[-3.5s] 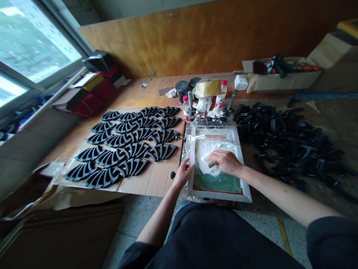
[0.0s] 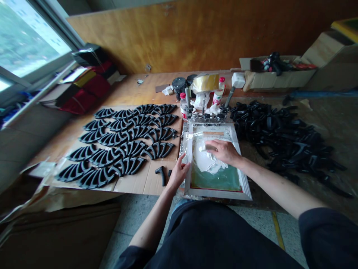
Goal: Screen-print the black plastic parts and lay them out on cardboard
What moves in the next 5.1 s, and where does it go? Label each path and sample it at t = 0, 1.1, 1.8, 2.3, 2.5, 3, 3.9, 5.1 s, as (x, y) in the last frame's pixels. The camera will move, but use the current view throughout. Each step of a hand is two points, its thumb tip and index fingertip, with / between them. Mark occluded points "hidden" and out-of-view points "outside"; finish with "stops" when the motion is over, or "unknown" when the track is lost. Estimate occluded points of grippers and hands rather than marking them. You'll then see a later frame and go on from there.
screen-printing frame with yellow edge: (215, 160) (236, 120) (236, 120) (217, 159) (214, 158) (214, 159) (239, 126) (233, 122)
small clear squeegee: (208, 146) (213, 108) (213, 108) (213, 108) (210, 137) (214, 160) (210, 111) (210, 111)
curved black plastic part: hidden hidden (207, 160) hidden hidden hidden (210, 158) (161, 179)
left hand: (190, 163)/(186, 155) (163, 172)/(164, 177) (173, 130)/(179, 132) (187, 159)/(187, 153) (190, 164)/(187, 156) (190, 163)/(188, 158) (179, 127)/(184, 124) (162, 169)/(161, 181)
right hand: (209, 152)/(204, 146) (258, 166)/(250, 166) (204, 163)/(200, 159) unknown

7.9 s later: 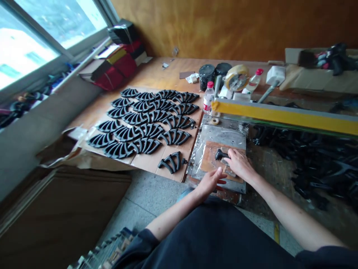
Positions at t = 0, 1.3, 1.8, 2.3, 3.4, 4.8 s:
screen-printing frame with yellow edge: (280, 116) (280, 116) (280, 116) (280, 116) (281, 120) (231, 159)
small clear squeegee: (241, 98) (241, 98) (241, 98) (241, 98) (241, 98) (230, 141)
curved black plastic part: (223, 155) (180, 150) (177, 146) (159, 173) (161, 161) (161, 161)
left hand: (220, 168)/(224, 172) (182, 151)/(181, 150) (183, 146)/(182, 147) (164, 173)/(161, 173) (203, 114)/(216, 113) (205, 157)/(202, 150)
right hand: (228, 157)/(229, 157) (284, 145)/(284, 145) unknown

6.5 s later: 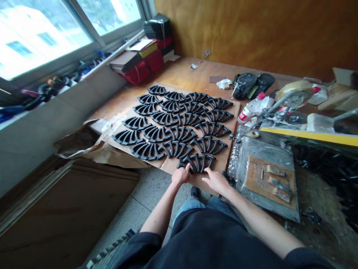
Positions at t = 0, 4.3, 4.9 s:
cardboard sheet with rows of black parts: (176, 129) outside outside

